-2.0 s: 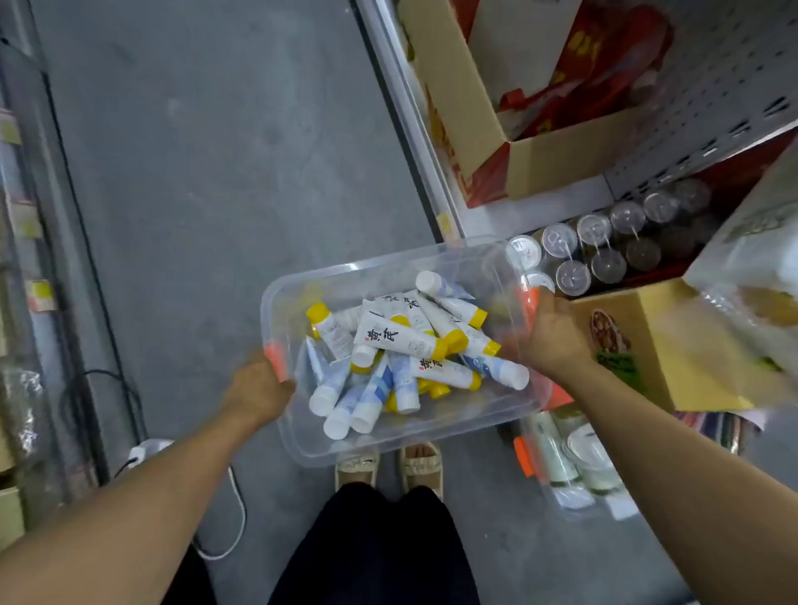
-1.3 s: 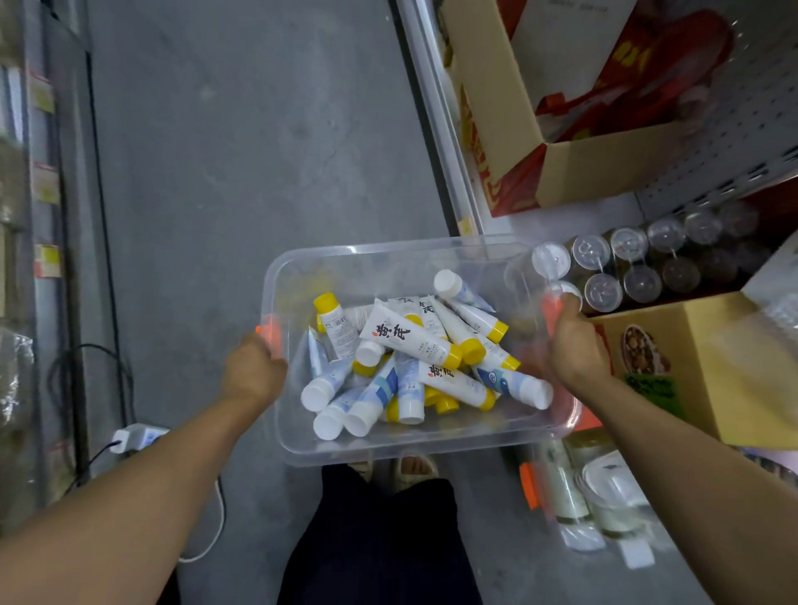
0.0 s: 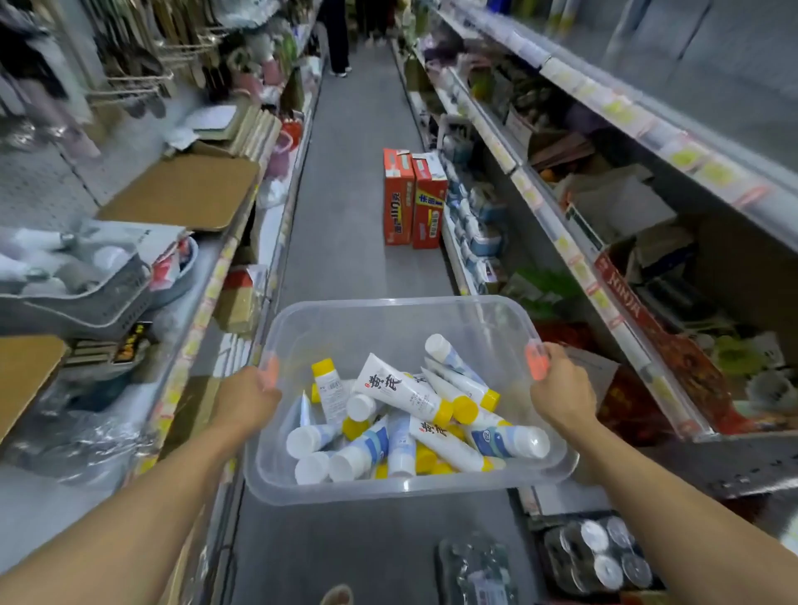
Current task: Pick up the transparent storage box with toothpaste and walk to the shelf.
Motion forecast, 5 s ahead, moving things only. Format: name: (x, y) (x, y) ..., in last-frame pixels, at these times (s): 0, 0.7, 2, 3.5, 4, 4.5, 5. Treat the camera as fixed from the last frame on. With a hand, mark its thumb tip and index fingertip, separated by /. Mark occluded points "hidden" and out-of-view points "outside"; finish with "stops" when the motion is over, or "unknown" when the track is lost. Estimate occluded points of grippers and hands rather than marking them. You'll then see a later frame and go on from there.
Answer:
clear storage box with orange latches: (409, 399) (373, 236) (385, 112) (402, 94) (406, 113) (412, 128) (411, 133)
white tube with yellow cap: (401, 390) (372, 232) (384, 109) (401, 91) (406, 108) (411, 124) (410, 129)
white tube with yellow cap: (446, 393) (404, 235) (404, 110) (415, 90) (419, 108) (424, 124) (423, 129)
white tube with blue label: (505, 442) (438, 250) (423, 111) (427, 91) (428, 112) (431, 128) (430, 134)
white tube with blue label: (362, 452) (342, 269) (367, 130) (387, 104) (390, 120) (395, 135) (395, 140)
white tube with blue label: (401, 447) (369, 252) (383, 112) (399, 93) (401, 112) (406, 128) (405, 134)
left hand: (273, 385)/(267, 395) (278, 222)/(275, 225) (328, 105)/(326, 103) (362, 87)/(360, 92) (373, 103)/(368, 111) (381, 117)/(374, 124) (378, 125)/(373, 128)
right hand: (545, 377)/(544, 350) (470, 221)/(473, 214) (442, 102)/(442, 100) (441, 86)/(444, 86) (444, 108)/(447, 106) (447, 128)/(451, 123) (446, 131)/(450, 130)

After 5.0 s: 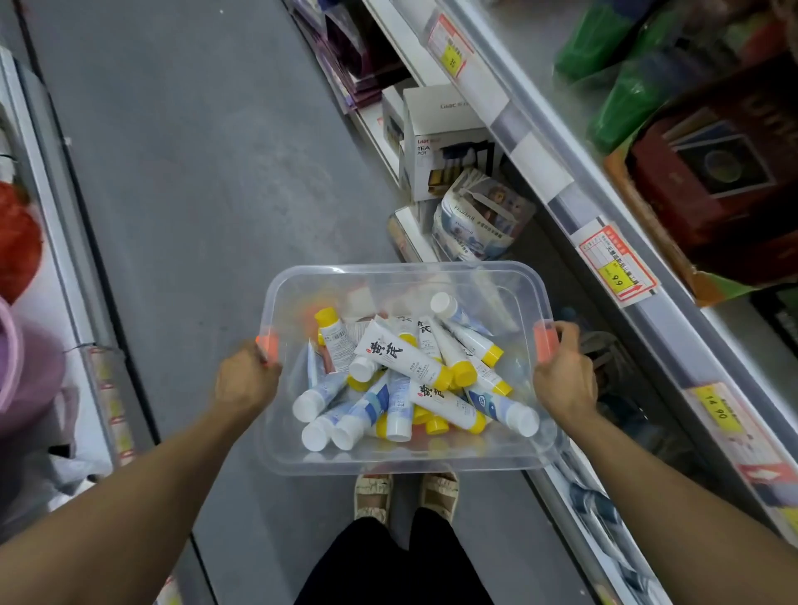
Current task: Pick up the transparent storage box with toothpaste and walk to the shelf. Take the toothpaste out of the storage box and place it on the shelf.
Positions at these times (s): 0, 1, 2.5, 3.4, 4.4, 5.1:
white tube with yellow cap: (401, 355) (404, 359) (403, 355) (357, 253) hidden hidden
white tube with yellow cap: (449, 352) (452, 355) (502, 335) (698, 220) hidden hidden
left hand: (272, 357)/(257, 364) (289, 369)/(264, 335) (428, 346)/(380, 370) (398, 274)/(366, 251) unknown
right hand: (544, 357)/(550, 333) (542, 378)/(556, 334) (492, 367)/(503, 343) (551, 264)/(575, 216) unknown

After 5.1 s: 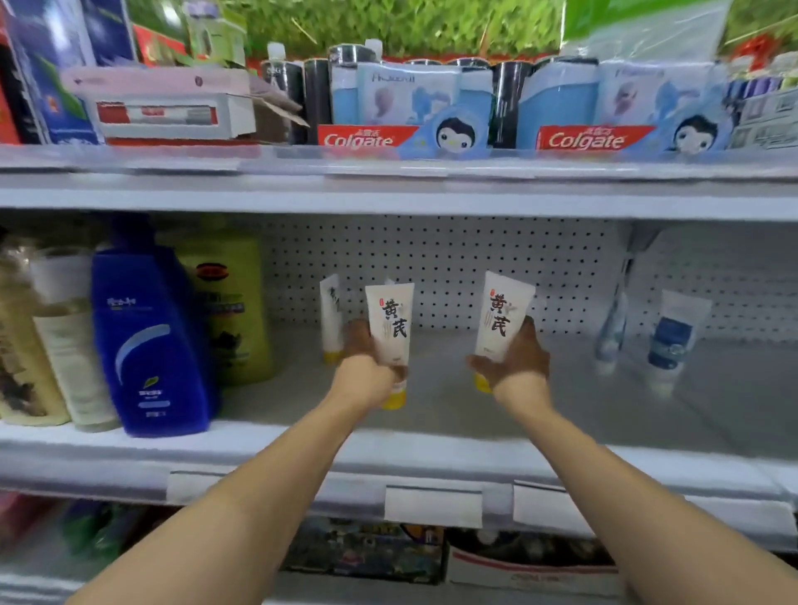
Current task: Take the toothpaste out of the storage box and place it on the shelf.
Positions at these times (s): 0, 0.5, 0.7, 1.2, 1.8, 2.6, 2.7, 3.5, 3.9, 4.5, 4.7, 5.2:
white tube with yellow cap: (391, 339) (437, 313) (431, 314) (433, 314) (432, 320) stops
white tube with yellow cap: (500, 327) (491, 313) stops
left hand: (404, 366)/(384, 332) (449, 335)/(424, 313) (443, 336)/(418, 314) (446, 344)/(412, 329) (284, 393)/(245, 378) outside outside outside outside outside outside outside
right hand: (469, 355)/(501, 330) (469, 341)/(492, 322) (467, 341)/(492, 323) (477, 359)/(511, 335) (331, 464)/(357, 402) outside outside outside outside outside outside outside

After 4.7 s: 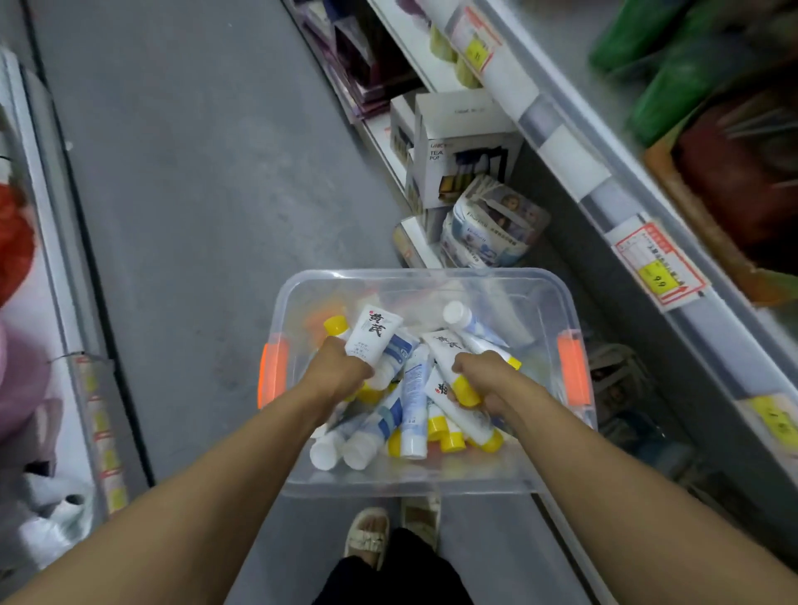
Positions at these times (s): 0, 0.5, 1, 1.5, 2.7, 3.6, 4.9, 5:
white tube with yellow cap: (369, 339) (444, 269) hidden hidden hidden hidden hidden hidden
white tube with yellow cap: (451, 365) (693, 288) hidden hidden hidden hidden hidden hidden
left hand: (371, 368)/(355, 345) (431, 320)/(439, 295) unknown
right hand: (454, 366)/(451, 366) (592, 370)/(597, 292) unknown

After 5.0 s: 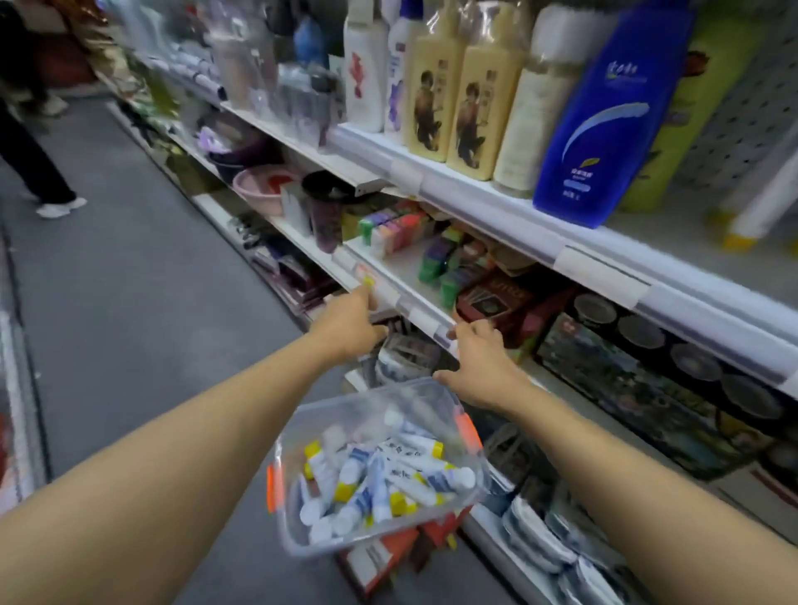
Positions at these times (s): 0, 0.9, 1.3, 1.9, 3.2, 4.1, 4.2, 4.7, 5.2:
white tube with blue label: hidden (360, 445) (360, 451) (362, 445) (521, 262) outside outside outside outside
white tube with blue label: (449, 479) hidden hidden (433, 468) (682, 300) outside outside outside outside
left hand: (388, 326)/(373, 308) (362, 456)/(344, 451) (362, 462)/(345, 458) (364, 464)/(349, 456) (525, 287)/(509, 260) outside outside outside outside
right hand: (432, 368)/(452, 334) (404, 467)/(407, 448) (418, 463)/(420, 447) (449, 473)/(446, 463) (633, 326)/(665, 291) outside outside outside outside

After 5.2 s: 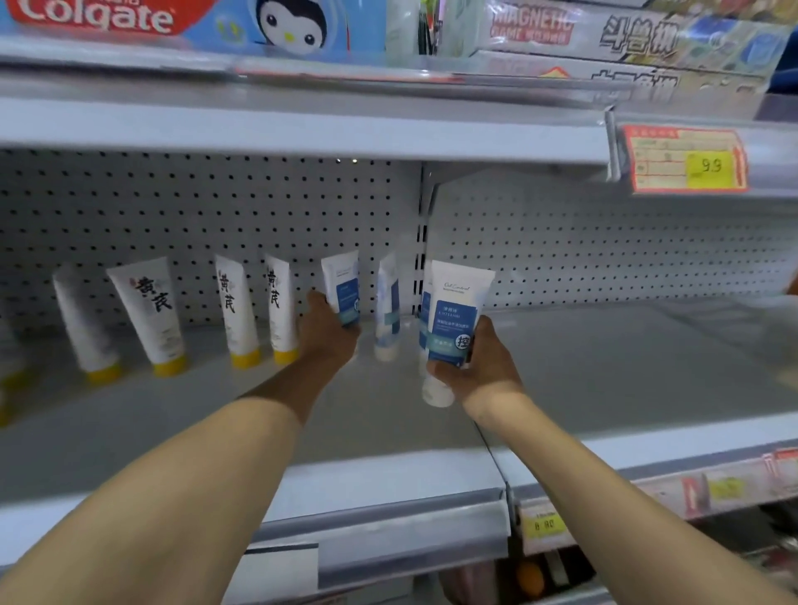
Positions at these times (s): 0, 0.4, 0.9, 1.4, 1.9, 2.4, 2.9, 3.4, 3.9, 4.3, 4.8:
white tube with blue label: (344, 299) (340, 263) (340, 263) (340, 263) hidden hidden hidden hidden hidden hidden hidden
white tube with blue label: (453, 331) (389, 332) (344, 324) (345, 322) (345, 322) hidden hidden hidden hidden hidden hidden
left hand: (357, 322)/(329, 305) (331, 343)/(306, 320) (247, 343)/(230, 318) (175, 376)/(151, 348) outside unknown
right hand: (424, 359)/(445, 329) (363, 360)/(384, 323) (326, 357)/(351, 320) (266, 434)/(318, 374) outside unknown

